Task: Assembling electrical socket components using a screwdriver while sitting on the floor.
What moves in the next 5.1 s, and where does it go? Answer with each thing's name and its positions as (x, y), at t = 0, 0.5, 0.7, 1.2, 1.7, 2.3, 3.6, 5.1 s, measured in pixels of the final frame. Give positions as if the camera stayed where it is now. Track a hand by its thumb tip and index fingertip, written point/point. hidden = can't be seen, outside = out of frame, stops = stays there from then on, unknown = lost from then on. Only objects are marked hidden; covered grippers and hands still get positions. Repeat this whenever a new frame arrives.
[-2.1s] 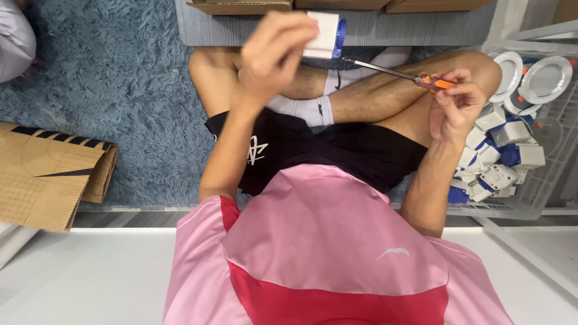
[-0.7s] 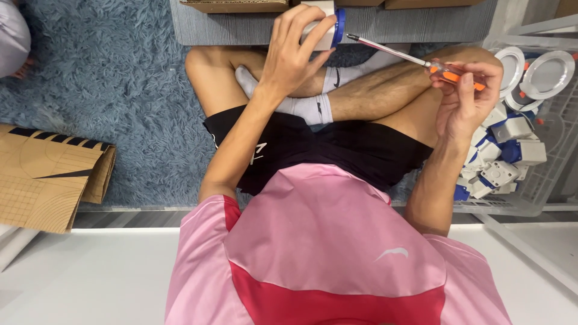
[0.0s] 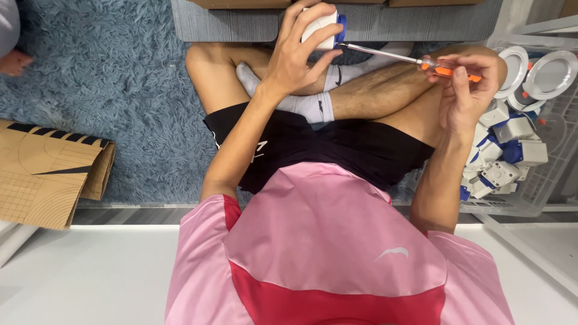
right hand: (458, 66)/(462, 63) (464, 57)/(451, 62) (452, 63)/(452, 60) (452, 59)/(440, 62) (439, 74)/(453, 58) (432, 78)/(452, 62) (438, 74)/(450, 55) (448, 63)/(447, 59)

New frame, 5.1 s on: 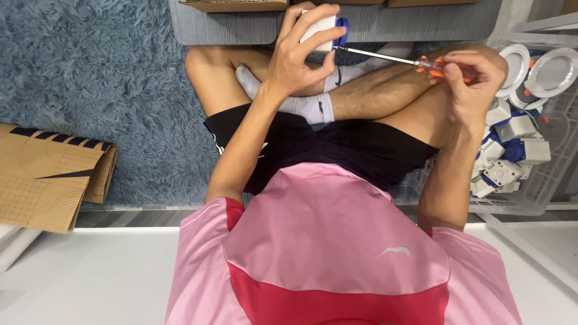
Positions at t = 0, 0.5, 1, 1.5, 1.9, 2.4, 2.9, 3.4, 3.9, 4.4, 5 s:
orange-handled screwdriver: (408, 61) (408, 60) (409, 61) (409, 62) (410, 61) (415, 63) (425, 59) (426, 51) (419, 61) (416, 61) (414, 59)
left hand: (330, 44)/(343, 32) (332, 44)/(343, 32) (332, 44)/(343, 32) (333, 44)/(343, 32) (338, 42)/(341, 29) (337, 43)/(338, 39) outside (340, 52)/(326, 3) (334, 52)/(328, 33) (344, 52)/(336, 38) (342, 52)/(342, 39)
right hand: (446, 63)/(445, 59) (437, 72)/(450, 62) (441, 69)/(447, 63) (446, 69)/(447, 62) (444, 77)/(455, 70) (453, 79)/(462, 74) (461, 83)/(466, 71) (475, 67)/(479, 63) (468, 67)/(472, 65) (463, 63)/(466, 61) (460, 55)/(460, 56)

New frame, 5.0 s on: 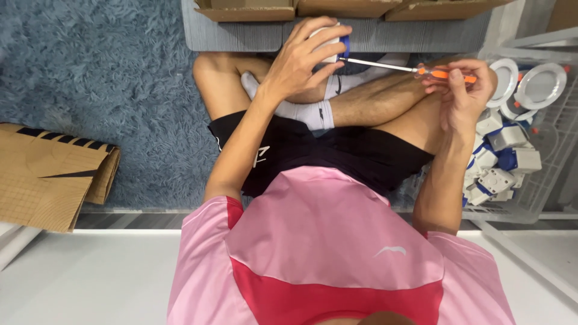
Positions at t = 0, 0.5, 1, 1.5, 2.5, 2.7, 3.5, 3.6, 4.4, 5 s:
orange-handled screwdriver: (410, 70) (408, 69) (407, 73) (403, 75) (401, 76) (399, 76) (401, 75) stops
left hand: (344, 61)/(344, 48) (341, 62)/(346, 50) (336, 63)/(345, 54) stops
right hand: (453, 66)/(452, 67) (441, 74)/(448, 68) (443, 63)/(440, 73) (440, 70)/(431, 74) (426, 85)/(435, 74) (424, 86)/(436, 69) (435, 70)/(430, 64) (430, 74)/(436, 62) (431, 76)/(440, 63) (439, 73)/(437, 63)

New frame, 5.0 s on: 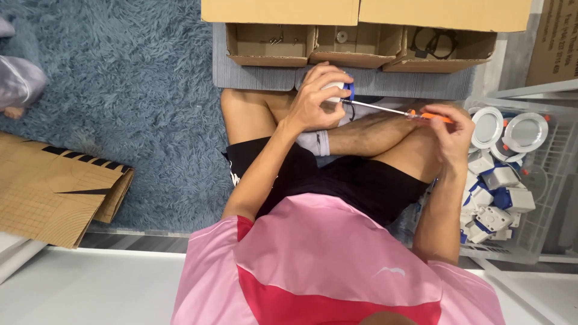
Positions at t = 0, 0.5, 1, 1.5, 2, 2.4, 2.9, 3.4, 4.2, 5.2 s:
orange-handled screwdriver: (400, 112) (404, 113) (409, 115) (419, 107) (414, 91) (407, 85) (408, 82) stops
white socket housing: (333, 91) (334, 92) (333, 88) (332, 85) (333, 86) (336, 87) (340, 87) (340, 83) (344, 86) (344, 86)
blue socket cover with black core: (349, 91) (349, 91) (348, 89) (349, 87) (350, 88) (350, 88) (346, 87) (341, 86) (345, 109) (308, 100)
left hand: (342, 103)/(349, 97) (341, 99)/(348, 98) (351, 99)/(351, 91) (345, 95)/(341, 90) (281, 43)/(269, 53) (346, 114)/(355, 84) (353, 104)/(358, 79) (347, 100)/(352, 87) (357, 135)/(349, 112) (321, 119)/(301, 97)
right hand: (431, 114)/(429, 106) (435, 118)/(440, 113) (440, 122)/(446, 119) (450, 115)/(457, 113) (440, 100)/(451, 91) (423, 93)/(435, 86) (426, 87)/(437, 81) (433, 90)/(447, 86) (364, 101)/(358, 93) (464, 73)/(457, 77)

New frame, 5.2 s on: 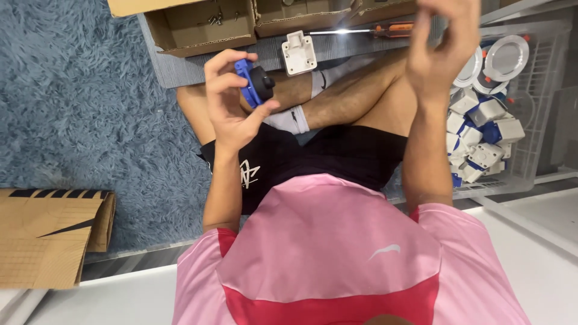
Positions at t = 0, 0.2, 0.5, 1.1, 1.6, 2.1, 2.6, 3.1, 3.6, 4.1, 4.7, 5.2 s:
orange-handled screwdriver: (368, 32) (368, 32) (369, 30) (377, 56) (351, 91) (351, 88) (360, 85) (340, 98) (342, 98) (341, 96) (347, 92) (346, 94)
blue socket cover with black core: (254, 84) (253, 84) (250, 84) (258, 82) (274, 87) (270, 92) (275, 94) (266, 98) (268, 96) (261, 88) (271, 88) (261, 86)
left hand: (277, 101)/(247, 82) (265, 104)/(242, 80) (239, 95)/(244, 69) (235, 79)/(258, 66) (253, 78)/(279, 71) (257, 82)/(281, 76) (271, 75)/(287, 83) (263, 85)/(278, 85) (267, 82)/(281, 82) (250, 73)/(269, 72) (267, 67)/(282, 75) (251, 70)/(271, 70)
right hand: (427, 9)/(420, 15) outside/(425, 3) (355, 41)/(358, 31) (378, 54)/(363, 47) (347, 89)/(331, 85) (344, 83)/(326, 84) (340, 81)/(320, 88) (340, 94)/(312, 92) (343, 94)/(314, 92) (324, 93)/(318, 86) (339, 83)/(316, 84) (326, 91)/(322, 86)

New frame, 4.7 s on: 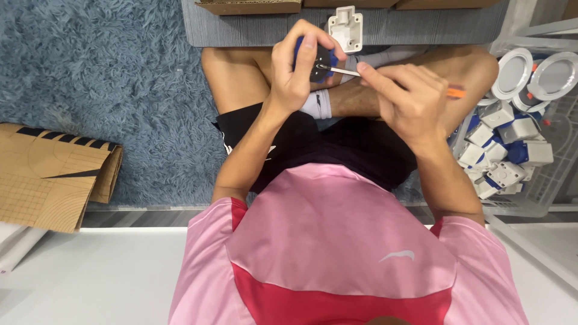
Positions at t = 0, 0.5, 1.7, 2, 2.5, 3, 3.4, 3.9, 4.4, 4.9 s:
orange-handled screwdriver: (395, 80) (392, 82) (394, 87) (402, 84) (397, 82) (389, 93) (391, 85) (392, 83) (395, 81) (388, 85)
left hand: (317, 37)/(329, 49) (299, 37)/(319, 41) (323, 39)/(337, 51) (307, 39)/(325, 44) (319, 46)/(335, 53) (326, 47)/(339, 59) (305, 39)/(324, 46) (315, 48)/(332, 55) (319, 44)/(333, 56) (315, 49)/(329, 56)
right hand: (386, 69)/(362, 66) (368, 75)/(366, 69) (367, 81)/(365, 74) (374, 78)/(375, 69) (368, 79)/(370, 69) (362, 89)/(362, 79) (365, 80)/(367, 70) (363, 77)/(366, 68) (362, 76)/(366, 67) (358, 79)/(362, 75)

